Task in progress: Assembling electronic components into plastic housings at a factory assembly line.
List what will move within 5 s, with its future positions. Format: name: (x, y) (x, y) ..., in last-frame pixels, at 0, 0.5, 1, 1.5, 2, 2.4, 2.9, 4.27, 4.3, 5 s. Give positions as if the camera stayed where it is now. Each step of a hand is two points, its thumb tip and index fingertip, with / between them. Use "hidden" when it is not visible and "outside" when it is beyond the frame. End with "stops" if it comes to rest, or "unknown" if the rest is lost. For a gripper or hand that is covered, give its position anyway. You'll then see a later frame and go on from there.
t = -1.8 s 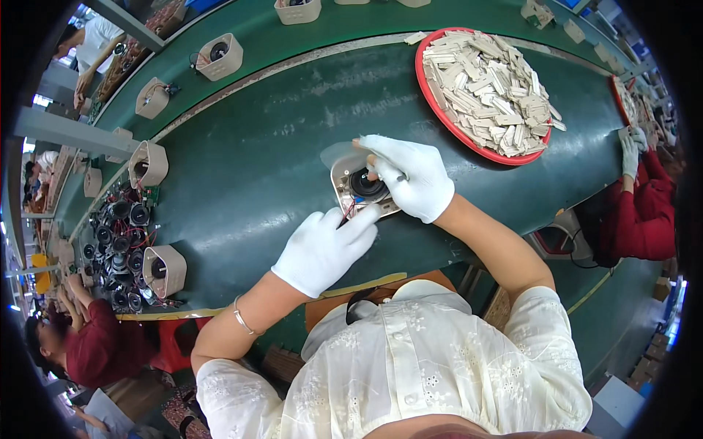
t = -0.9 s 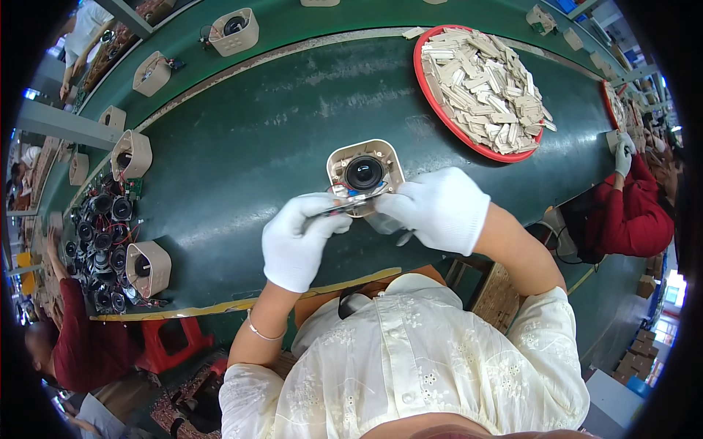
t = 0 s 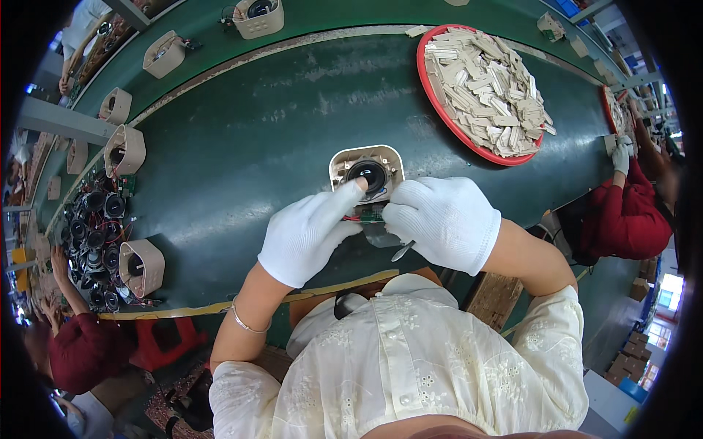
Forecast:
beige speaker housing: (367, 179) (367, 180) (369, 190) (360, 200) (364, 195) (362, 192) (361, 195) (356, 196) (355, 196) (343, 205)
metal tweezers: (403, 250) (392, 241) (389, 237) (384, 236) (455, 200) (443, 196) (444, 209) (445, 210) (446, 210) hidden
clear plastic sheet: (380, 235) (374, 239) (382, 238) (370, 253) (392, 241) (389, 238) (384, 243) (379, 249) (378, 249) (356, 242)
left hand: (351, 225)/(363, 179) (341, 229)/(366, 210) (355, 231)/(365, 195) (339, 251)/(355, 230) (358, 248)/(370, 226) (357, 245)/(361, 214) (350, 248)/(357, 204) (346, 253)/(351, 221) (344, 252)/(350, 220) (336, 255)/(347, 214)
right hand: (399, 227)/(402, 222) (396, 221)/(394, 216) (394, 221)/(389, 218) (385, 227)/(378, 227) (424, 183)/(387, 194) (411, 183)/(383, 195) (405, 196)/(379, 203) (402, 204)/(379, 202) (401, 204)/(379, 204) (483, 171)/(466, 166)

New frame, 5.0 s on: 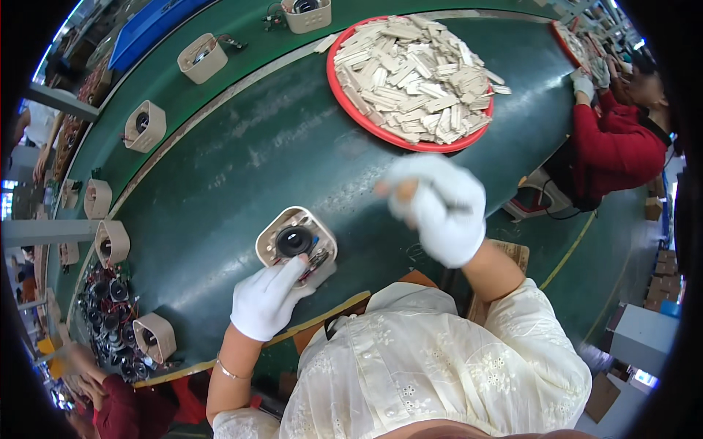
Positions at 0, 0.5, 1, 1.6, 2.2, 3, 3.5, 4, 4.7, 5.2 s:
beige speaker housing: (297, 246) (292, 255) (293, 256) (294, 253) (291, 249) (291, 245) (330, 8) outside stops
beige speaker housing: (308, 12) (308, 12) (308, 12) (308, 12) (308, 12) (308, 12) (308, 12) outside (286, 217) (298, 253)
small green circuit board: hidden hidden hidden hidden hidden outside outside (317, 55) (244, 246) hidden
metal tweezers: hidden hidden hidden (331, 253) (336, 264) (401, 238) (350, 218) (332, 224) (376, 174) (338, 229)
clear plastic sheet: (322, 274) (335, 267) (339, 266) (336, 282) (337, 286) (355, 268) hidden hidden (311, 172) (274, 213)
beige plastic strip: hidden hidden (369, 198) (326, 271) (325, 264) (320, 255) hidden hidden hidden hidden
left hand: (309, 289)/(303, 253) (320, 292)/(306, 245) (326, 295)/(310, 247) (324, 285)/(304, 240) (304, 290)/(323, 269) (311, 277)/(315, 260) (318, 35)/(318, 25) outside (290, 265)/(292, 253) (300, 287)/(309, 270)
right hand: (403, 182)/(386, 181) (448, 92)/(446, 83) (383, 190)/(376, 179) (338, 260)/(333, 256) (335, 254)/(319, 249) (360, 245)/(345, 242) (336, 211)/(334, 206) (337, 209)/(334, 199) (344, 170)/(327, 156) (311, 206)/(294, 196)

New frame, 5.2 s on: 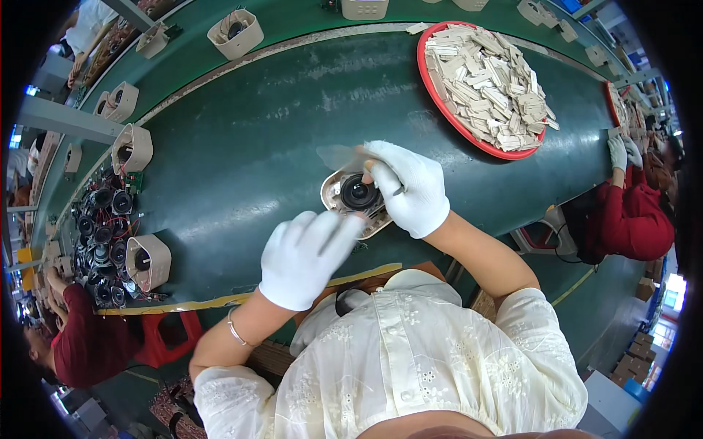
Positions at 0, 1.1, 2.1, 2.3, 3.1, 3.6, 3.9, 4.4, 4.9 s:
beige speaker housing: (358, 200) (359, 187) (371, 194) (369, 196) (371, 194) (357, 188) (361, 184) stops
small green circuit board: hidden (353, 211) (365, 222) (368, 225) (365, 216) (363, 212) (372, 206) (371, 205) hidden
metal tweezers: (397, 191) (393, 228) (390, 235) (397, 243) (441, 199) hidden hidden hidden (385, 215)
clear plastic sheet: (337, 157) (377, 218) (390, 243) (387, 247) (393, 240) (378, 220) (383, 214) (386, 214) (390, 227)
left hand: (335, 242)/(352, 225) (337, 230)/(332, 214) (350, 235)/(365, 218) (368, 240)/(362, 201) (355, 242)/(370, 218) (358, 237)/(358, 197) (359, 238)/(368, 195) (366, 233)/(366, 182) (367, 234)/(365, 176)
right hand: (376, 162)/(363, 146) (403, 224)/(388, 206) (398, 217)/(397, 217) (397, 222)/(394, 221) (403, 187)/(376, 197) (474, 109)/(466, 100) (494, 105)/(493, 95) (495, 103)/(497, 98) (392, 206)/(381, 202)

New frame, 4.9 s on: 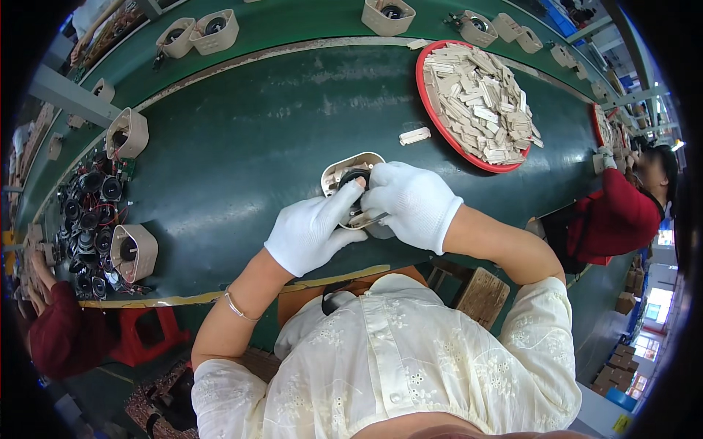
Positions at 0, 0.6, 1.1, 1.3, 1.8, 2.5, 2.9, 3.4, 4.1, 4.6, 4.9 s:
beige speaker housing: (356, 190) (358, 187) (374, 184) (372, 179) (375, 173) (370, 172) (384, 94) (370, 18) stops
beige speaker housing: (388, 15) (388, 15) (388, 15) (388, 15) (388, 15) (388, 15) (388, 15) (476, 21) (401, 43) (365, 192) (355, 204)
metal tweezers: (376, 219) (380, 217) (393, 200) (377, 202) (374, 210) (488, 278) (443, 224) (401, 180) (412, 175) (392, 180) (391, 183)
clear plastic sheet: (380, 230) (380, 233) (380, 228) (380, 229) (378, 231) (399, 272) (386, 190) (362, 176) (374, 170) (327, 156) (323, 170)
beige plastic strip: (360, 218) (372, 211) (370, 214) (361, 217) (366, 218) (369, 212) (354, 131) hidden hidden hidden hidden
left hand: (357, 237)/(360, 181) (353, 236)/(366, 208) (355, 230)/(363, 219) (355, 237)/(365, 226) (352, 238)/(360, 224) (353, 233)/(361, 222) (346, 161)/(353, 139) (445, 23)/(451, 20) (356, 74)/(354, 69) (300, 230)/(329, 218) (315, 246)/(343, 233)
right hand: (382, 211)/(373, 207) (380, 208)/(369, 198) (384, 209)/(373, 202) (379, 210)/(368, 203) (379, 212)/(375, 205) (426, 263)/(426, 258) (409, 173)/(400, 167) (393, 175)/(375, 162) (400, 169)/(387, 157) (373, 163)/(357, 142) (367, 170)/(352, 152)

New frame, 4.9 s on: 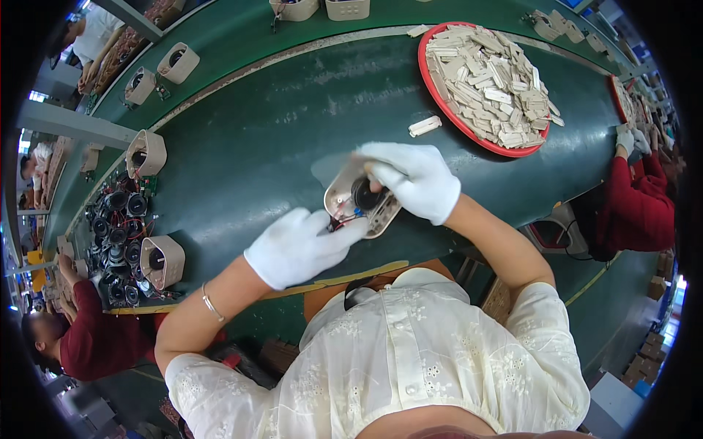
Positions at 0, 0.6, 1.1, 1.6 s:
beige speaker housing: (361, 201) (342, 192) (338, 190) (355, 194)
small green circuit board: (335, 224) (310, 225) (358, 218) (368, 217)
metal tweezers: (402, 176) (438, 239) (395, 216) (389, 238)
clear plastic sheet: (333, 168) (370, 222) (375, 240) (377, 238)
left hand: (333, 243)/(359, 229) (313, 233)/(305, 221) (358, 234)/(340, 226) (342, 243)/(361, 225)
right hand: (377, 164)/(359, 147) (415, 214)/(378, 210) (376, 228)/(370, 205) (395, 219)/(390, 210)

